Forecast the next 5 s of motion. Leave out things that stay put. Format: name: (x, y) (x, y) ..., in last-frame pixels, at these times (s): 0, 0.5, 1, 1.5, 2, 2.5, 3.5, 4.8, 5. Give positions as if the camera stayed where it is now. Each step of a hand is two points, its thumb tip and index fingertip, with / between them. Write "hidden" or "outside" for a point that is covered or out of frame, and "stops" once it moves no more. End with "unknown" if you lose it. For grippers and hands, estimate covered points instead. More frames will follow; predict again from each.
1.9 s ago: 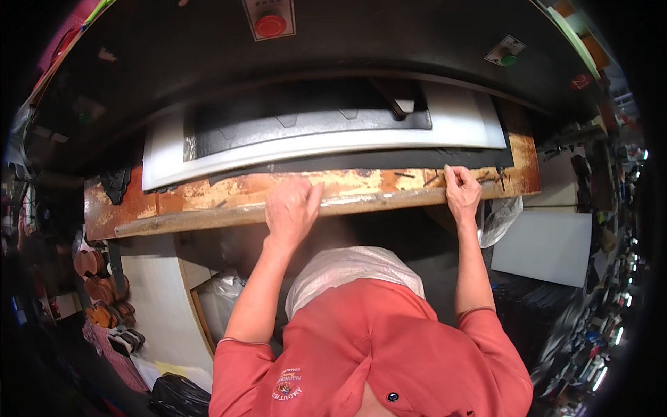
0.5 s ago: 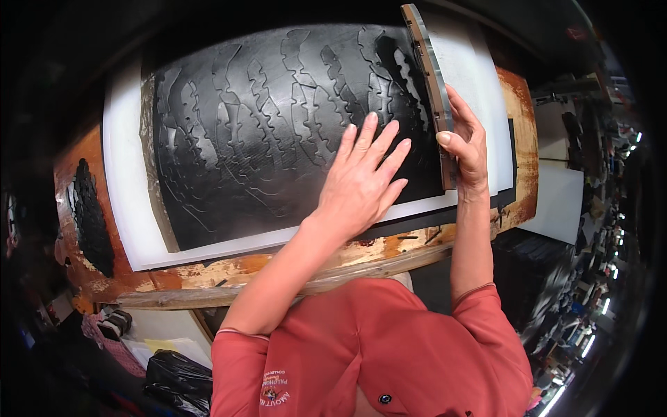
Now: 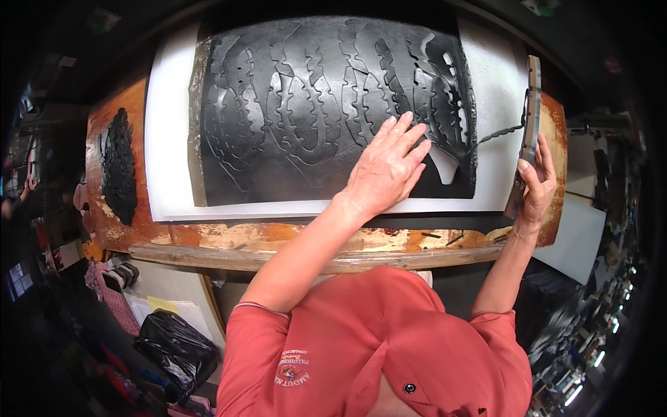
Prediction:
sole-shaped cutting die: (527, 136) (527, 140) (499, 141) stops
large black leather sheet: (333, 115) (333, 115) (328, 107) (314, 109) (284, 128) stops
bunch of black cut leather pieces: hidden hidden hidden (219, 122) (246, 110) (234, 113) (225, 109) (283, 113) (285, 112)
left hand: (419, 167)/(426, 144) (375, 149)/(373, 126) (208, 170)/(208, 170) (207, 163)/(223, 143) (234, 149)/(223, 130) (253, 137)/(232, 122) (228, 138)/(235, 127) (261, 132)/(252, 118) (270, 130)/(271, 121)
right hand: (522, 160)/(534, 131) (509, 157)/(533, 136) (315, 140)/(312, 118) (231, 143)/(242, 137) (261, 112)/(260, 113) (254, 126)/(252, 128) (240, 127)/(251, 116) (312, 146)/(304, 136) (304, 148)/(306, 135)

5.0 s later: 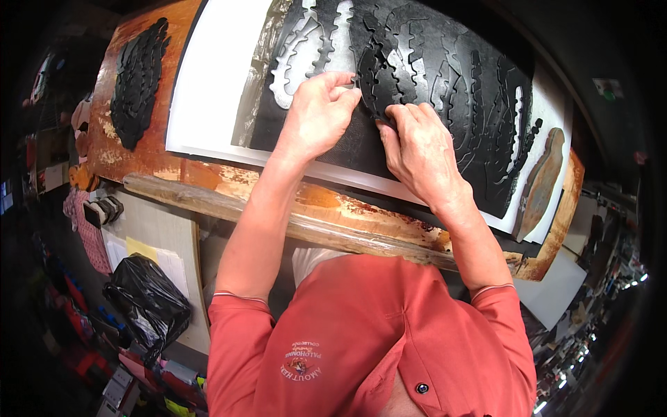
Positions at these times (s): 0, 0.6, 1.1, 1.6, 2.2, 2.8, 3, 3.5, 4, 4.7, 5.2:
bunch of black cut leather pieces: (377, 83) (386, 70) (397, 73) (461, 55) (406, 54) (404, 48) (409, 52) (522, 61) (456, 106) (445, 90) (449, 92)
left hand: (357, 95)/(352, 86) (371, 94)/(365, 79) (361, 94)/(347, 80) (382, 113)/(369, 82) (394, 108)/(364, 87) (418, 87)/(403, 78) (395, 72)/(399, 71) (349, 78)/(344, 62) (417, 161)/(418, 129) (431, 119)/(410, 93) (433, 125)/(417, 90)
right hand: (385, 127)/(392, 115) (388, 112)/(395, 112) (406, 97)/(397, 106) (474, 78)/(469, 80) (433, 96)/(436, 97) (421, 93)/(429, 93) (407, 93)/(420, 92) (543, 88)/(530, 90) (460, 153)/(464, 147) (445, 145)/(456, 138) (441, 146)/(449, 133)

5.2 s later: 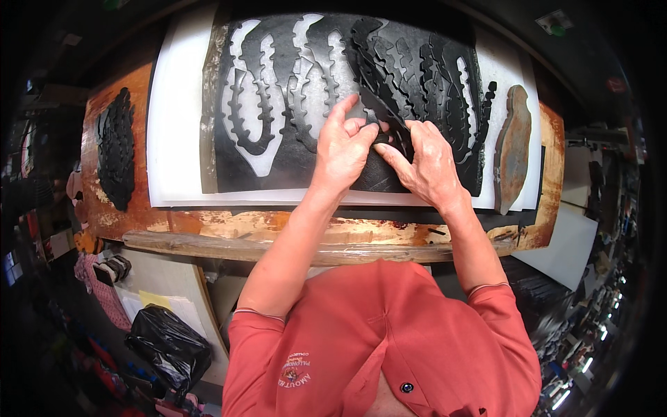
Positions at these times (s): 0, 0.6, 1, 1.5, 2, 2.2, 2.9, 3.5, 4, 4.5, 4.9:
bunch of black cut leather pieces: (381, 89) (401, 84) (407, 75) (402, 73) (397, 79) (398, 83) (568, 93) (447, 104) (451, 98) (459, 94) (526, 108)
left hand: (374, 126)/(355, 97) (409, 145)/(388, 119) (392, 120)/(365, 98) (400, 105)/(396, 103) (387, 105)/(394, 109) (385, 105)/(391, 109) (353, 113)/(353, 102) (432, 142)/(418, 125) (437, 134)/(434, 123) (441, 144)/(427, 119) (434, 146)/(430, 111)
right hand: (389, 143)/(394, 128) (414, 124)/(407, 130) (425, 119)/(427, 119) (425, 115)/(428, 112) (395, 124)/(408, 115) (406, 117)/(408, 116) (561, 101)/(554, 106) (459, 159)/(464, 150) (449, 148)/(457, 138) (466, 129)/(459, 137) (526, 125)/(518, 131)

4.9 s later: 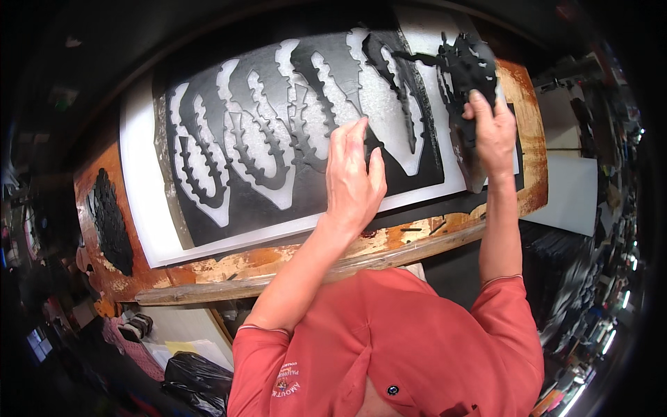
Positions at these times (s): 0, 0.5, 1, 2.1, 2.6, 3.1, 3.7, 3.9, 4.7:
bunch of black cut leather pieces: (469, 73) (396, 78) (396, 75) (398, 74) (398, 77) (518, 51) (346, 149) (335, 157) (193, 204)
left hand: (378, 148)/(361, 116) (394, 130)/(372, 117) (395, 124)/(379, 119) (392, 106)/(398, 114) (380, 111)/(389, 124) (380, 123)/(380, 134) (381, 176)/(389, 199) (360, 194)/(376, 194) (207, 208)/(222, 201)
right hand: (474, 91)/(467, 101) (416, 118)/(421, 117) (413, 114)/(421, 116) (405, 115)/(408, 108) (406, 114)/(414, 117) (523, 70)/(522, 94) (392, 201)/(382, 181) (384, 222)/(368, 190) (223, 233)/(216, 214)

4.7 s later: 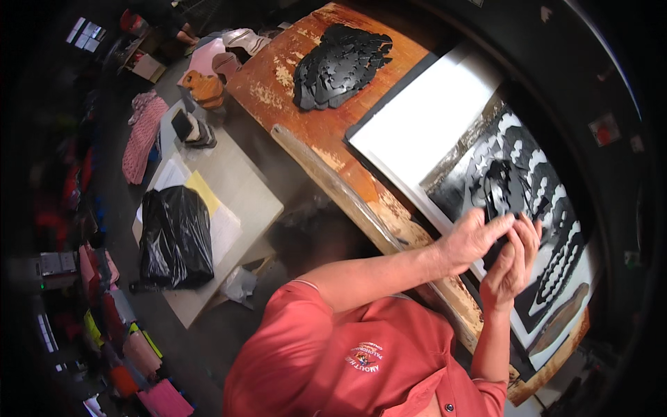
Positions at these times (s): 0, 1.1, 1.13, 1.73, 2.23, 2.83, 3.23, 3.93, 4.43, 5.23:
sole-shaped cutting die: (561, 318) (561, 318) (561, 318) (561, 318) (561, 318) (561, 318) (561, 314) (560, 316) (566, 321) (504, 141)
large black leather sheet: (516, 208) (491, 181) (490, 183) (490, 175) (488, 173) (502, 187) (517, 204) (497, 242) (504, 229) (495, 233)
bunch of black cut leather pieces: (502, 203) (320, 32) (312, 24) (323, 1) (345, 71) (334, 61) stops
left hand: (509, 219)/(517, 228) (321, 44)/(329, 40) (315, 35)/(323, 30) (320, 23)/(328, 22) (317, 71)/(326, 75) (456, 255)/(488, 234) (487, 259)/(499, 251) (424, 370)/(413, 360) (432, 329)/(431, 324) (444, 176)/(441, 171)
right hand: (510, 244)/(507, 227) (462, 158)/(480, 145) (463, 158)/(479, 146) (473, 160)/(477, 149) (473, 160)/(477, 149) (531, 227)/(542, 221) (543, 311)/(563, 321) (542, 315)/(567, 312) (560, 329)/(571, 316) (469, 173)/(507, 150)

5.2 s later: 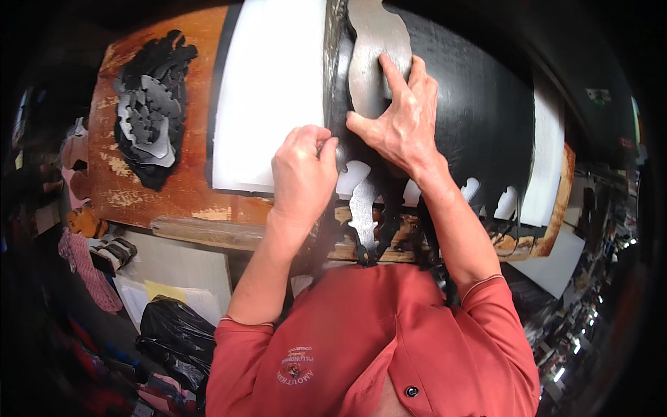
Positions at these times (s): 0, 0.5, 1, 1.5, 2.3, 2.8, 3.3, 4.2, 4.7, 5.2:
sole-shaped cutting die: (377, 63) (389, 87) (396, 115) (411, 159) (411, 159) (411, 159) (411, 159) (414, 47) (468, 51) (492, 74)
large black leather sheet: (432, 130) (432, 130) (432, 130) (432, 130) (410, 153) (403, 141) (413, 118) stops
worn wooden sliding table with white board: (349, 156) (349, 156) (349, 156) (362, 157) (379, 146) (380, 158) (365, 164) (364, 134) stops
left hand: (331, 142)/(324, 140) (330, 144)/(322, 136) (370, 229)/(369, 226) (360, 216)/(355, 220) (384, 178)/(365, 179) (384, 189)/(366, 202) (387, 213)/(374, 221) (346, 105)/(342, 66) (355, 92)/(344, 63) (347, 91)/(339, 61)
right hand: (358, 116)/(388, 58) (369, 153)/(399, 92) (381, 173)/(408, 107) (515, 186)/(522, 177) (517, 223)/(499, 214) (498, 233)/(488, 230) (541, 231)/(545, 218) (415, 104)/(416, 57) (477, 96)/(446, 53) (459, 120)/(480, 73)

